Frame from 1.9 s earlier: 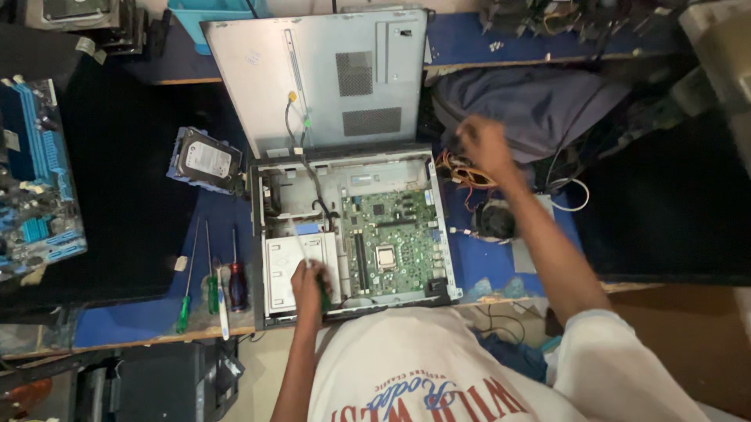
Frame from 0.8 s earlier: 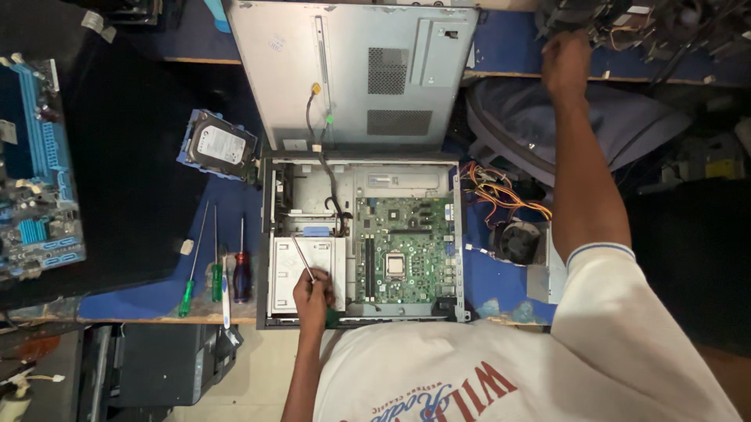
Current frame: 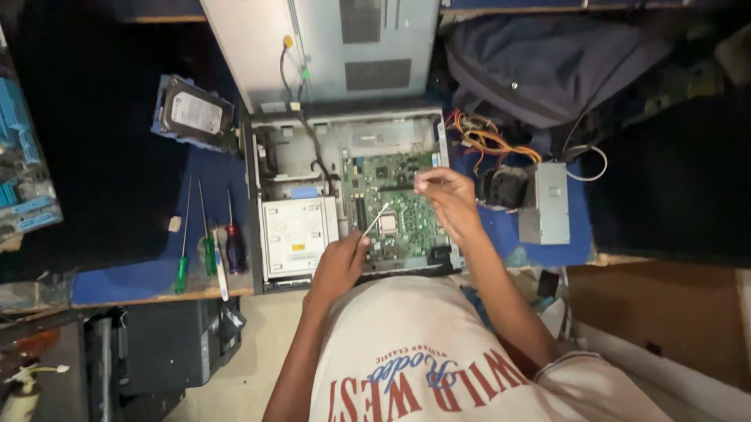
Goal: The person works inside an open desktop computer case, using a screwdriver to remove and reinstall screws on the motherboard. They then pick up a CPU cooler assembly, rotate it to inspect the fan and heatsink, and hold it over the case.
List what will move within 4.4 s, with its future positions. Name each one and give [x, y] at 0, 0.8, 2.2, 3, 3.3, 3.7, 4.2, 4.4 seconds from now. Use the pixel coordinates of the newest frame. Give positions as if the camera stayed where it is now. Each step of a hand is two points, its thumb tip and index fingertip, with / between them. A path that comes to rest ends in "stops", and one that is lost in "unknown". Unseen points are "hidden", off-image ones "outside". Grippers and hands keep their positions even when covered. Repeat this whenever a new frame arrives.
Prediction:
green-handled screwdriver: [368, 230] [379, 243] [383, 234] [483, 182] [468, 176] [455, 176] [445, 171] [447, 168]
small silver screw: [421, 185] [405, 218] hidden hidden hidden hidden hidden hidden
left hand: [366, 240]/[361, 246] [376, 250]/[369, 256] [377, 229]/[387, 229] [358, 262]/[356, 242] stops
right hand: [421, 187]/[420, 179] [409, 220]/[403, 216] [413, 228]/[395, 236] [495, 175]/[512, 169] [467, 173]/[482, 161] [450, 173]/[463, 156] [445, 173]/[457, 158] [445, 172]/[456, 156]

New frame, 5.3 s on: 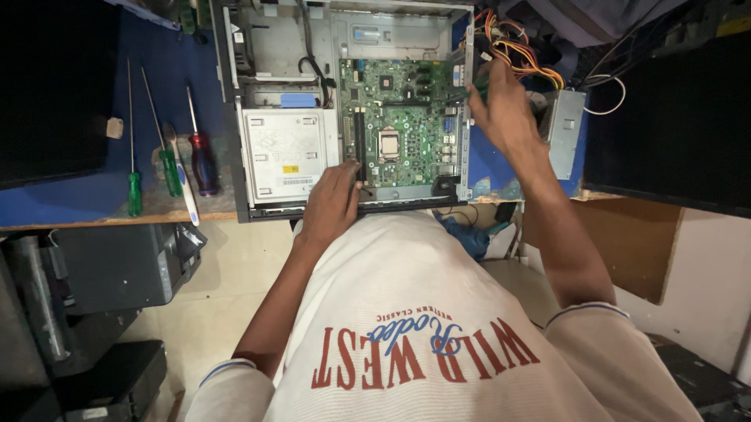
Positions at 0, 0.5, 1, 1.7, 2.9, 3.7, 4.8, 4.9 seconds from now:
green-handled screwdriver: [475, 87] [478, 81] [458, 83] [462, 81] [462, 88] stops
left hand: [356, 186]/[356, 164] [407, 147]/[412, 122] [457, 90]/[460, 79] [460, 85]/[462, 72] [459, 90]/[463, 82] [458, 93]/[460, 86] [459, 100]/[465, 87] [460, 101]/[464, 89]

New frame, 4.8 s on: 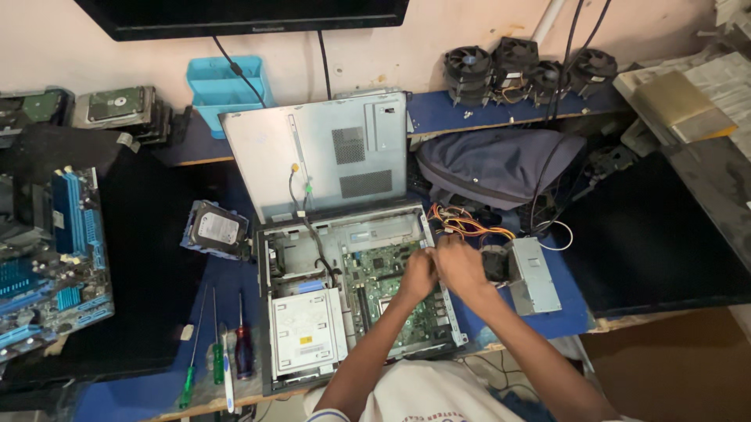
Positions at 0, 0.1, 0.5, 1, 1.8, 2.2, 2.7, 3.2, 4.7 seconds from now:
green-handled screwdriver: [433, 260] [434, 260] [433, 261] [433, 262] [436, 259] [433, 261] [435, 264] [437, 263] [353, 327]
left hand: [437, 266]/[437, 256] [437, 266]/[437, 258] [436, 262]/[438, 257] [437, 267]/[436, 263] [438, 266]/[437, 257] [441, 267]/[438, 264] [439, 267]/[437, 258] [440, 268]/[439, 258] [355, 310]/[361, 315]
right hand: [431, 253]/[445, 249] [433, 258]/[444, 248] [437, 256]/[448, 249] [432, 257]/[449, 253] [444, 266]/[436, 249] [434, 263]/[438, 251] [449, 269]/[437, 247] [446, 268]/[438, 249] [422, 295]/[423, 292]

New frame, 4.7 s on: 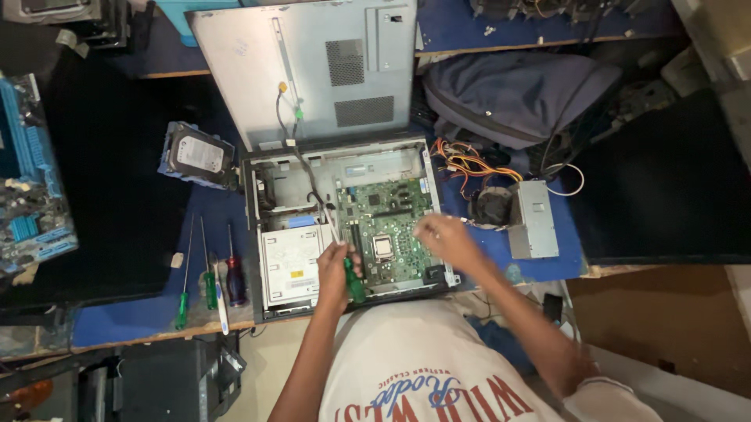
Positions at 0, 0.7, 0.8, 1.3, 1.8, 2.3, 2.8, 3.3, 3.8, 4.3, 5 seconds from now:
green-handled screwdriver: [344, 260] [329, 268] [329, 270] [326, 269] [347, 258] [368, 271] [353, 265] [423, 239] [427, 233] [428, 237] [435, 231]
small silver screw: hidden hidden hidden hidden hidden [388, 260] [363, 254] [337, 249] [346, 237] [348, 236] [364, 239]
left hand: [346, 244]/[352, 249] [333, 257]/[335, 258] [331, 257]/[334, 259] [330, 259]/[332, 258] [366, 248]/[362, 236] [388, 260]/[390, 254] [345, 243]/[338, 244] [321, 238]/[318, 231] [346, 242]/[344, 233] [345, 240]/[346, 233] [370, 244]/[369, 234]
right hand: [416, 233]/[417, 230] [490, 30]/[490, 23] [488, 27]/[488, 20] [484, 22]/[481, 21] [395, 217]/[391, 217] [394, 258]/[395, 259] [379, 276]/[376, 268] [462, 233]/[470, 223] [465, 228]/[481, 220] [463, 233]/[480, 225] [466, 223]/[472, 213]

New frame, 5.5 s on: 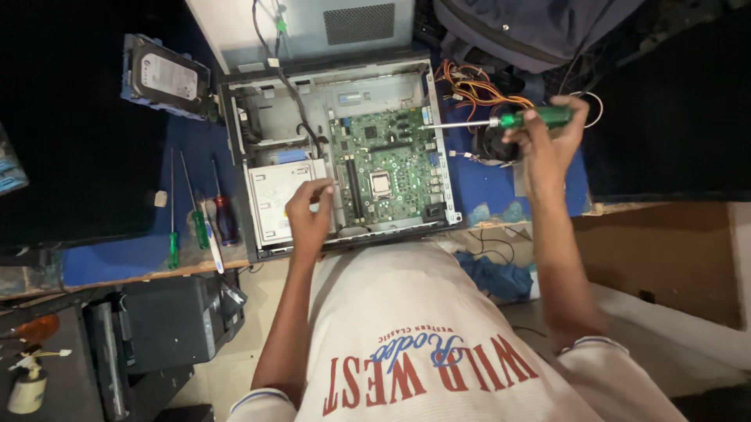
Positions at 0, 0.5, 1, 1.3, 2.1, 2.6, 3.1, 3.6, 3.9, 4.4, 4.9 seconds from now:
green-handled screwdriver: [499, 122] [472, 117] [448, 71] [436, 76] [425, 83] [423, 84] [425, 84] [427, 87] [419, 96] [418, 89] [423, 89]
left hand: [328, 186]/[330, 180] [327, 210]/[327, 201] [327, 210]/[328, 200] [328, 210]/[328, 199] [328, 210]/[328, 201] [327, 210]/[328, 201] [328, 209]/[329, 201] [357, 185]/[360, 170] [412, 108]/[411, 74] [423, 87]/[425, 77] [428, 92]/[429, 79]
right hand: [531, 109]/[553, 99] [478, 109]/[498, 96] [449, 67]/[462, 47] [433, 76]/[440, 53] [423, 87]/[428, 64] [421, 90]/[427, 70] [423, 88]/[429, 67] [423, 89]/[430, 67] [416, 86]/[421, 62] [416, 88]/[427, 67] [433, 94]/[427, 76]

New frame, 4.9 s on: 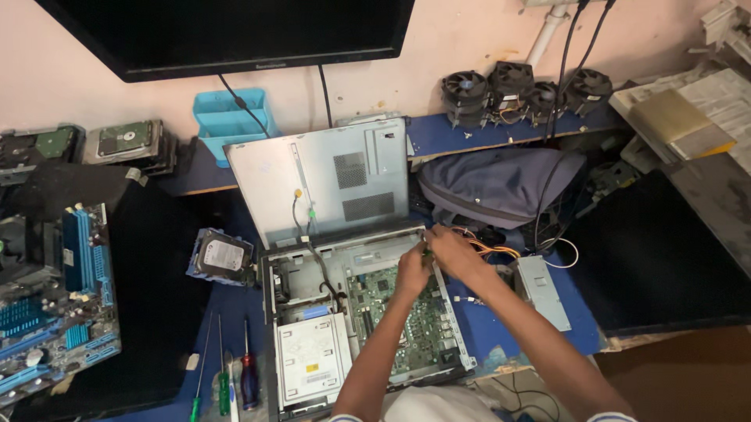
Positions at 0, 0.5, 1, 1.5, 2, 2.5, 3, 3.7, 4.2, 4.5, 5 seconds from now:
right hand: [436, 254]/[429, 241] [430, 256]/[425, 241] [424, 248]/[430, 236] [417, 243]/[434, 238] [422, 244]/[433, 237] [431, 249]/[426, 237] [431, 251]/[424, 237] [429, 248]/[426, 237] [431, 252]/[425, 240] [421, 245]/[433, 236] [426, 248]/[430, 240]

